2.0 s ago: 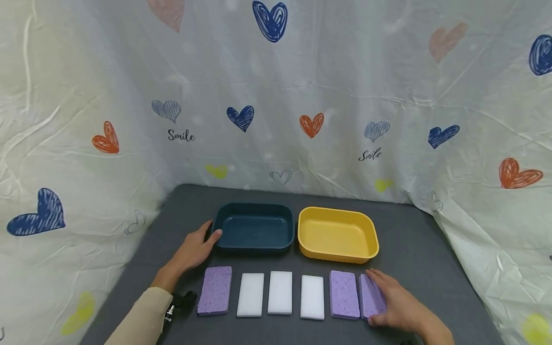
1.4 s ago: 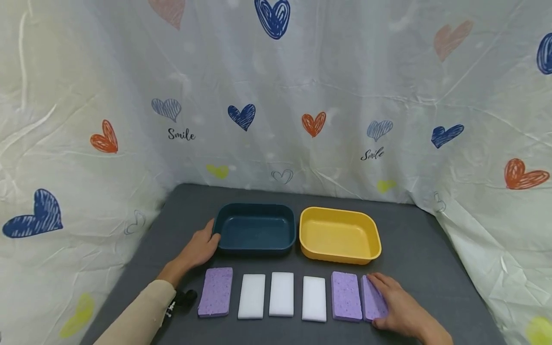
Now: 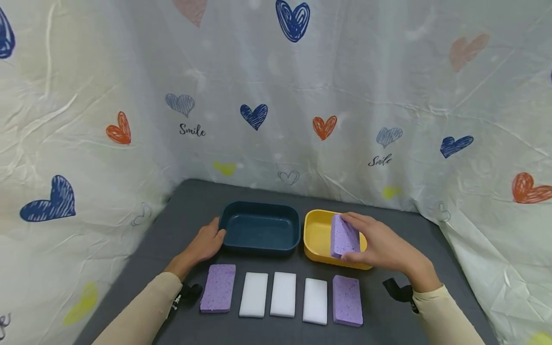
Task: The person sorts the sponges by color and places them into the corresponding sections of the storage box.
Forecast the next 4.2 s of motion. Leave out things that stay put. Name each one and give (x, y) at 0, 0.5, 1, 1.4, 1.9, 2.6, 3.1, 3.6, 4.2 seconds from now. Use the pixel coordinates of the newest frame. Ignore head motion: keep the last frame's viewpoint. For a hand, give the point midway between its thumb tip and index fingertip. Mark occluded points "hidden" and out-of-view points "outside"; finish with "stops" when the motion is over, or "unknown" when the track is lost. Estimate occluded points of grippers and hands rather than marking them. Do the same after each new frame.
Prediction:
purple sponge: (345, 236) (309, 225) (285, 219) (276, 224) (277, 231) stops
right hand: (324, 233) (290, 222) (267, 217) (257, 222) (259, 231) (260, 229) (266, 225) (275, 230) (288, 248)

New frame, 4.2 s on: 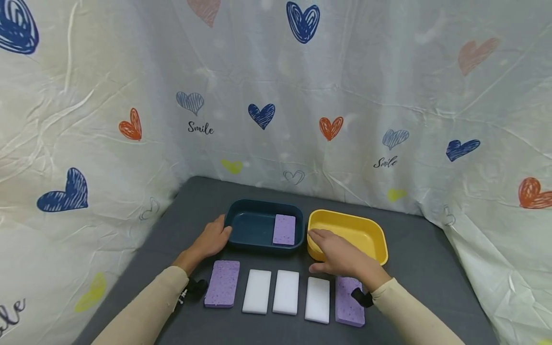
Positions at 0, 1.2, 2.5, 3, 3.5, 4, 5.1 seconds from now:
purple sponge: (349, 301) (349, 301) (349, 299) (352, 294) (349, 287) (347, 268) (304, 234)
right hand: (292, 247) (326, 289) (328, 299) (333, 293) (329, 284) (326, 266) (287, 233)

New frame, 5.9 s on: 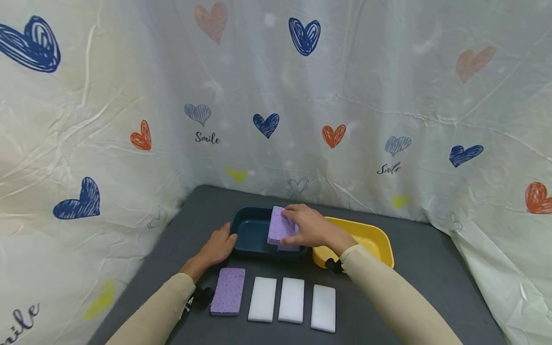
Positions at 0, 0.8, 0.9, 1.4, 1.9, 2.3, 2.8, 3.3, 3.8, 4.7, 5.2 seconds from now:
purple sponge: (281, 226) (265, 226) (265, 226) (261, 230) stops
right hand: (265, 226) (250, 224) (250, 224) (246, 229) (246, 233) (246, 234) (247, 233) (248, 230) (243, 232) (224, 259) (219, 270)

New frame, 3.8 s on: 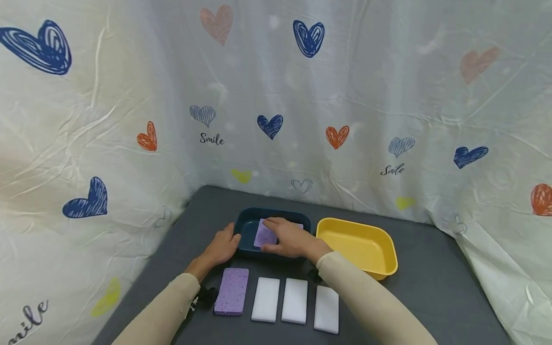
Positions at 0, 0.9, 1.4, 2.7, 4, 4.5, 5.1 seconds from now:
purple sponge: (231, 291) (231, 291) (231, 291) (233, 290) (253, 259) (264, 238) (275, 230)
right hand: (247, 232) (228, 258) (223, 270) (222, 285) (240, 255) (251, 236) (261, 227)

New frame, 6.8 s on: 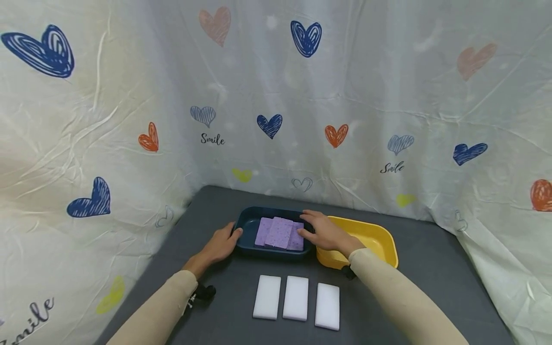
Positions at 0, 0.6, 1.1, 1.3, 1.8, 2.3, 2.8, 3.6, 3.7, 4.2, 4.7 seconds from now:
left hand: (224, 222) (215, 208) (234, 210) (243, 218) (257, 237) (266, 266) (265, 287) (260, 291) (260, 291) (259, 290) (261, 281)
right hand: (283, 222) (316, 217) (334, 222) (340, 224) (353, 227) (358, 230) (367, 231) stops

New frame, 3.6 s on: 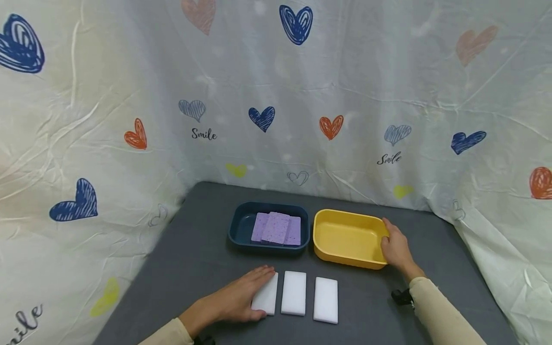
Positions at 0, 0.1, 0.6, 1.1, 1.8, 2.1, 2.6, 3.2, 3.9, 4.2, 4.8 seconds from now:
white sponge: (266, 293) (266, 293) (265, 293) (266, 284) (301, 255) (319, 245) (341, 240) (354, 237) (361, 240) stops
left hand: (256, 288) (256, 288) (255, 287) (257, 278) (290, 251) (307, 242) (326, 236) (338, 233) (344, 236) stops

